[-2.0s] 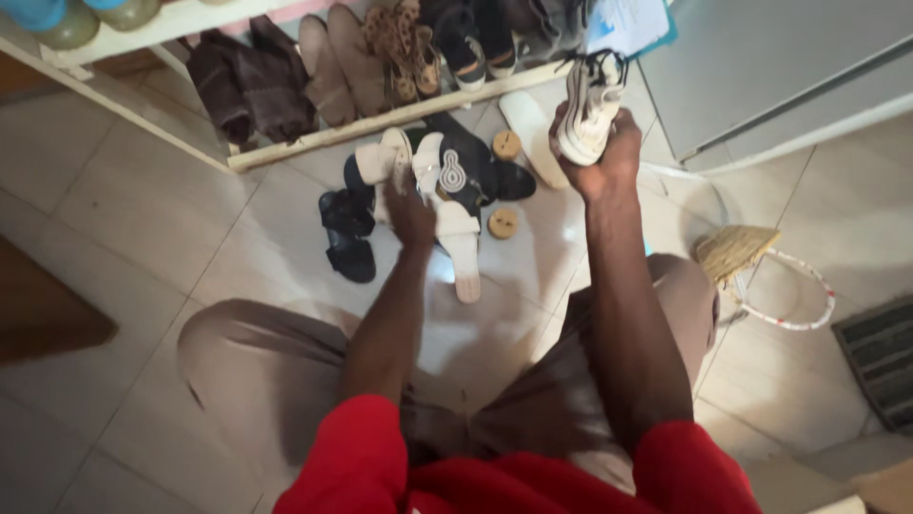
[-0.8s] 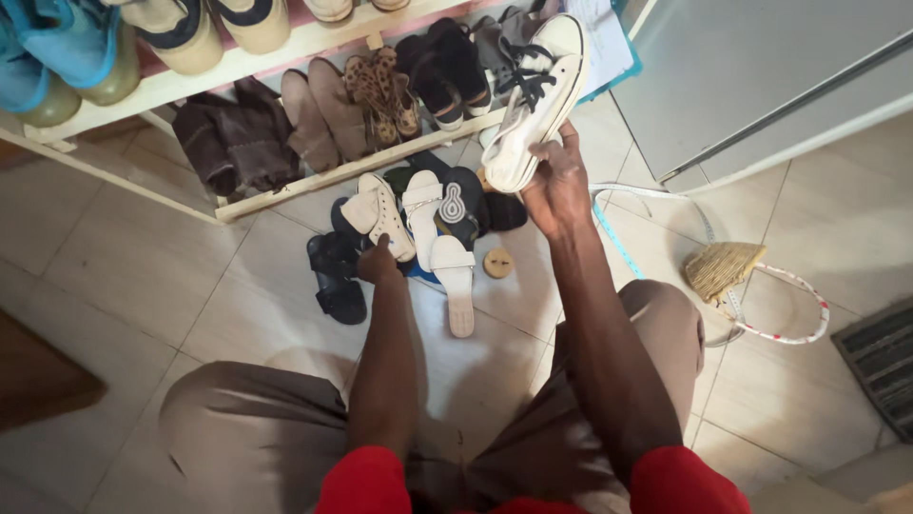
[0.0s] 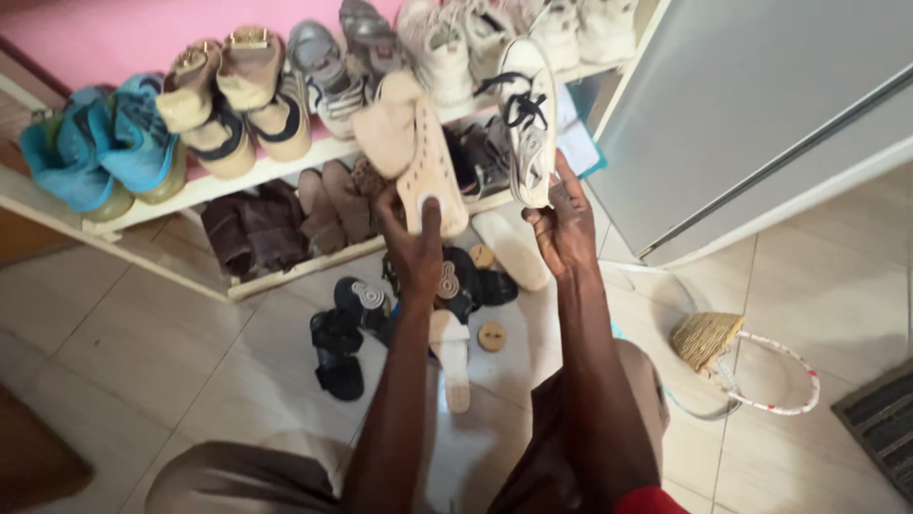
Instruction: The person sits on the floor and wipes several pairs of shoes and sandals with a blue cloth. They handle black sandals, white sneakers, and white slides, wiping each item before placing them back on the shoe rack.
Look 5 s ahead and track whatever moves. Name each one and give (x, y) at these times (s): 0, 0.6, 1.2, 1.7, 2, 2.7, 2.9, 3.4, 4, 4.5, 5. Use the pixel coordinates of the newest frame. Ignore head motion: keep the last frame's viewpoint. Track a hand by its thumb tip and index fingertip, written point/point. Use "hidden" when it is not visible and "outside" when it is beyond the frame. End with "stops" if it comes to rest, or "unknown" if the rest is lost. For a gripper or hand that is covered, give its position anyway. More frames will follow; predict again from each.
white sneaker with black laces: (528, 123) outside outside outside hidden hidden hidden hidden hidden hidden hidden
cream sneaker without laces: (414, 151) (417, 5) outside outside hidden hidden hidden hidden hidden hidden hidden
white slide sandal: (425, 277) (425, 277) (425, 277) (425, 277) (425, 277) (430, 270) (428, 287) (357, 211) (333, 198) (397, 162) (398, 181)
white slide sandal: (452, 358) (452, 358) (452, 358) (452, 358) (452, 358) (454, 316) (483, 318) (388, 339) (240, 356) stops
blue cloth: (418, 318) (418, 318) (418, 318) (418, 318) (418, 318) (418, 318) (418, 318) (418, 318) (417, 274) (308, 196) (325, 194)
left hand: (432, 203)/(404, 189) (449, 19)/(420, 12) (461, 15)/outside (457, 43)/outside (462, 83)/(446, 56) (447, 298)/(433, 302) (444, 296)/(444, 294) (326, 215)/(386, 210) (322, 203)/(377, 182) (411, 231)/(402, 180) (387, 200)/(426, 198)
right hand: (550, 183)/(551, 150) outside (484, 12)/(504, 8) (479, 26)/(504, 3) (510, 78)/(521, 67) (449, 345)/(487, 318) (471, 337)/(506, 326) (401, 341)/(408, 317) (452, 281)/(463, 260) (383, 254)/(401, 197) (403, 228)/(418, 191)

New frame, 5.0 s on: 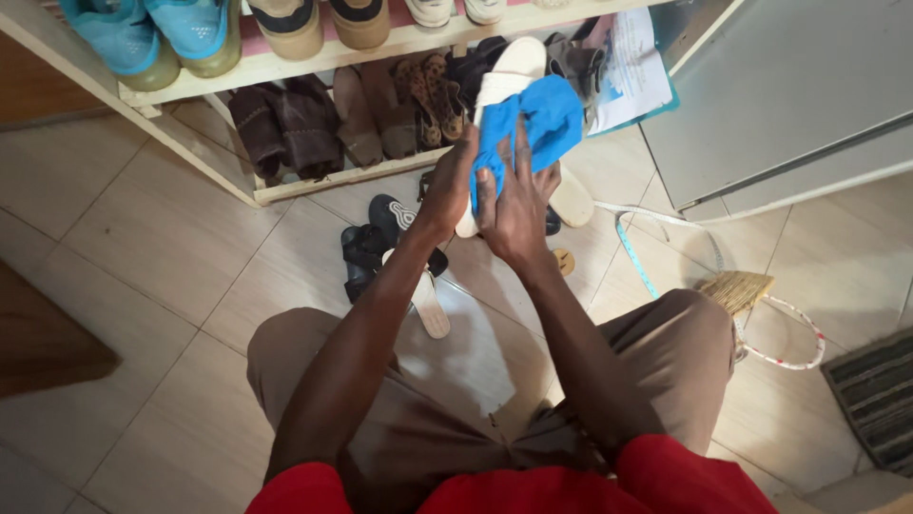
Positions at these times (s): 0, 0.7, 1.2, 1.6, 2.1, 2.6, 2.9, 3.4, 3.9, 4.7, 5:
white slide sandal: (498, 114) (535, 137) (541, 146) (494, 75) (465, 114) (470, 122) (474, 116) (428, 123) (486, 143) (433, 141) (411, 143)
blue cloth: (528, 128) (525, 160) (531, 179) (488, 136) (395, 190) (421, 173) (427, 143) (389, 285) (507, 121) (388, 265) (369, 308)
left hand: (465, 133)/(499, 137) (503, 153)/(530, 153) (514, 164)/(530, 167) (474, 117)/(478, 86) (420, 98)/(482, 85) (451, 111)/(493, 103) (441, 96)/(490, 90) (403, 85)/(457, 81) (492, 134)/(499, 120) (422, 116)/(435, 91) (406, 110)/(451, 98)
right hand: (485, 170)/(501, 128) (515, 183)/(536, 150) (522, 199)/(546, 158) (482, 178)/(501, 134) (469, 187)/(475, 149) (475, 139)/(488, 116) (469, 124)/(485, 92) (459, 272)/(457, 238) (502, 86)/(523, 51) (471, 186)/(477, 183) (478, 225)/(473, 201)

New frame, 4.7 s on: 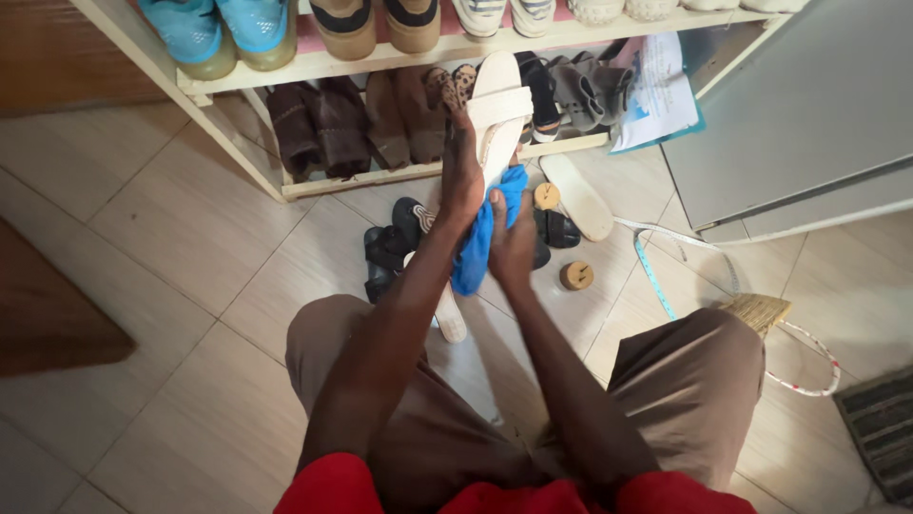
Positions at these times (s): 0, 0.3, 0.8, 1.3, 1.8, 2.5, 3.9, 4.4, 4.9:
white slide sandal: (494, 137) (479, 139) (501, 163) (445, 193) (375, 116) (369, 113) (378, 119) stops
white slide sandal: (445, 307) (445, 307) (445, 307) (445, 307) (445, 307) (445, 307) (378, 245) (435, 192) (465, 128)
blue cloth: (485, 231) (516, 257) (511, 277) (447, 274) (388, 179) (396, 165) (446, 292) (456, 288) (520, 230)
left hand: (457, 124)/(468, 102) (441, 118)/(483, 109) (494, 134)/(516, 147) (566, 205)/(539, 185) (553, 180)/(529, 169) (531, 156)/(509, 153) (473, 121)/(460, 130) (447, 112)/(402, 84) (438, 103)/(484, 86)
right hand: (497, 194)/(501, 192) (503, 232)/(497, 209) (520, 255)/(511, 246) (459, 262)/(461, 247) (385, 151)/(384, 156) (391, 147)/(408, 154) (433, 303)/(452, 282) (443, 268)/(473, 246) (522, 206)/(538, 176)

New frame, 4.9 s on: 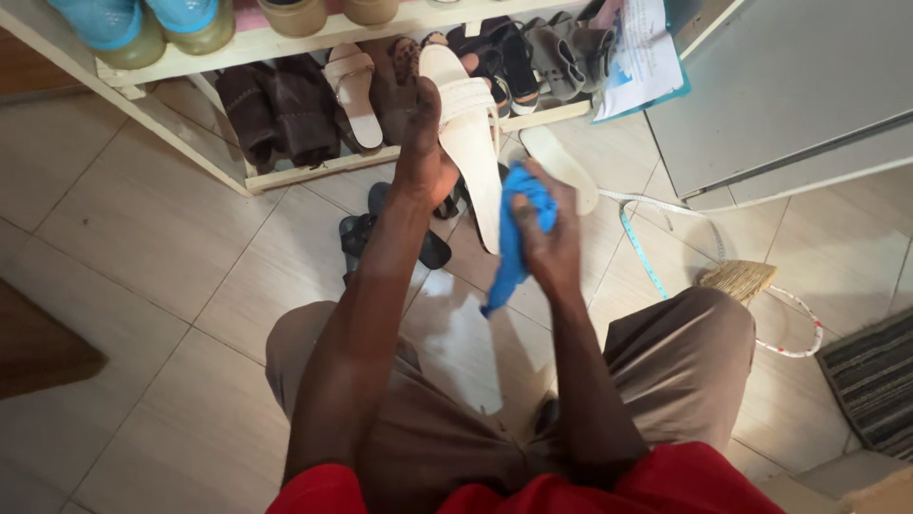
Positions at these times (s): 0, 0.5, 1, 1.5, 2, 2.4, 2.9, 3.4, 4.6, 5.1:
white slide sandal: (466, 137) (481, 134) (497, 175) (502, 160) (449, 138) (506, 172) (521, 166) (471, 136) (527, 202) (467, 137)
blue cloth: (518, 226) (499, 177) (490, 182) (491, 118) (479, 222) (487, 182) (505, 150) (495, 237) (541, 129) (515, 264)
left hand: (420, 87)/(470, 62) (433, 92)/(488, 83) (438, 100)/(514, 105) (443, 104)/(501, 92) (382, 88)/(426, 47) (453, 101)/(512, 85) (469, 108)/(514, 88) (385, 86)/(426, 49) (532, 192)/(528, 166) (473, 121)/(473, 123)
right hand: (519, 198)/(535, 165) (469, 219)/(488, 160) (482, 185)/(489, 137) (471, 152)/(497, 100) (472, 250)/(480, 205) (474, 186)/(490, 139) (489, 168)/(506, 129) (493, 229)/(504, 211) (595, 104)/(567, 94) (498, 229)/(497, 205)

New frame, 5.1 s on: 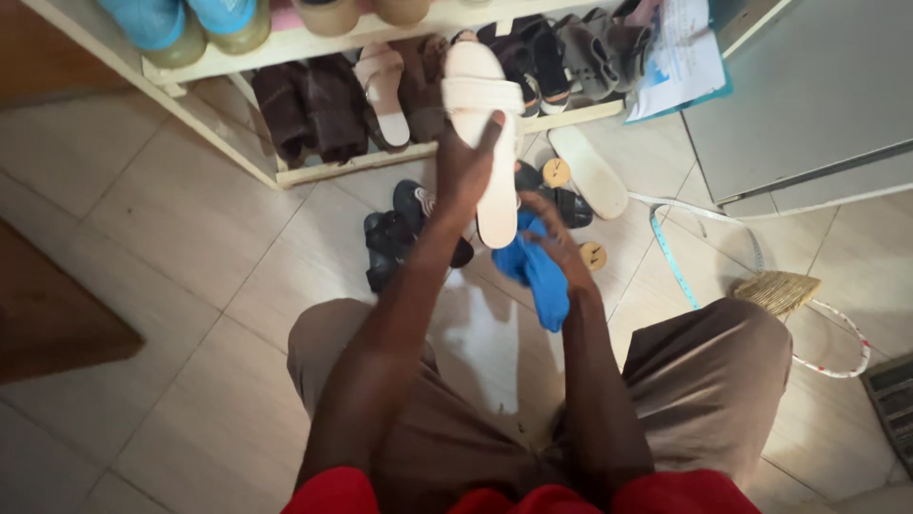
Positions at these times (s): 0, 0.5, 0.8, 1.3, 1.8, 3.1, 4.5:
white slide sandal: (486, 140) (407, 84) (403, 61) (387, 58) (401, 85) stops
blue cloth: (535, 267) (488, 234) (425, 142) (419, 145) (442, 288) (567, 168) (478, 106)
black sandal with white ornament: (422, 210) (422, 210) (422, 210) (422, 210) (421, 213) (468, 141) (500, 125)
left hand: (499, 122)/(499, 124) (498, 165)/(476, 137) (460, 204)/(447, 180) (385, 121)/(372, 112) (402, 107)/(392, 108) (410, 92)/(465, 74) (433, 85)/(498, 75)
right hand: (519, 231)/(520, 207) (483, 175)/(475, 179) (432, 118)/(430, 122) (423, 124)/(429, 122) (427, 259)/(450, 233) (553, 194)/(582, 206) (449, 192)/(478, 106)

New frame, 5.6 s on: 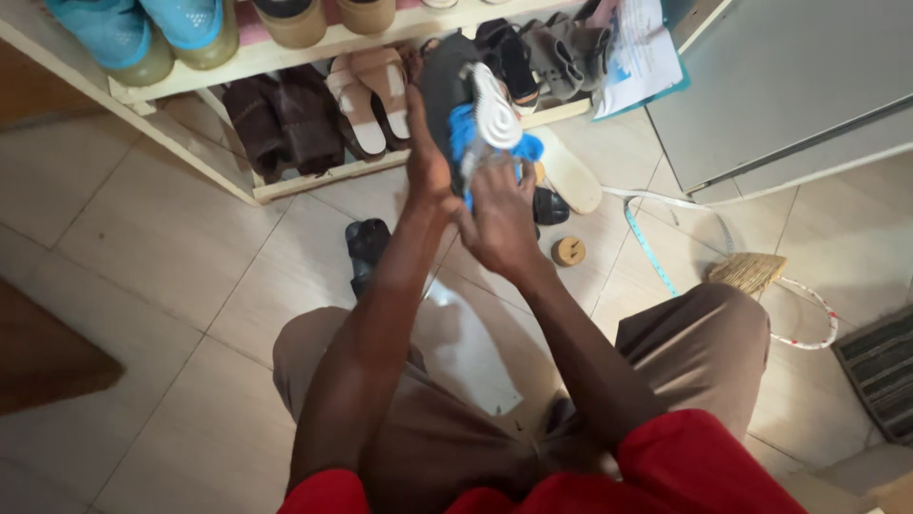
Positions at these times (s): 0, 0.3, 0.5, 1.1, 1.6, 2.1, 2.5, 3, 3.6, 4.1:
blue cloth: (482, 146) (488, 215) (500, 220) (493, 94) (502, 215) (490, 289) (481, 208) (422, 140) (462, 161) (486, 210)
black sandal with white ornament: (475, 121) (457, 115) (463, 122) (492, 173) (487, 189) (447, 198) (452, 140) (412, 88) stops
left hand: (407, 94)/(463, 72) (390, 89)/(445, 64) (402, 93)/(418, 65) (498, 132)/(506, 131) (480, 147)/(479, 150) (421, 159)/(423, 168) (428, 253)/(404, 247) (429, 283)/(410, 271) (422, 282)/(406, 268) (442, 305)/(424, 283)
right hand: (448, 198)/(472, 153) (465, 275)/(477, 223) (486, 277)/(488, 226) (529, 28)/(515, 71) (514, 187)/(499, 200) (499, 261)/(479, 270) (484, 178)/(475, 191) (427, 111)/(423, 121) (460, 133)/(469, 142) (467, 230)/(484, 186)

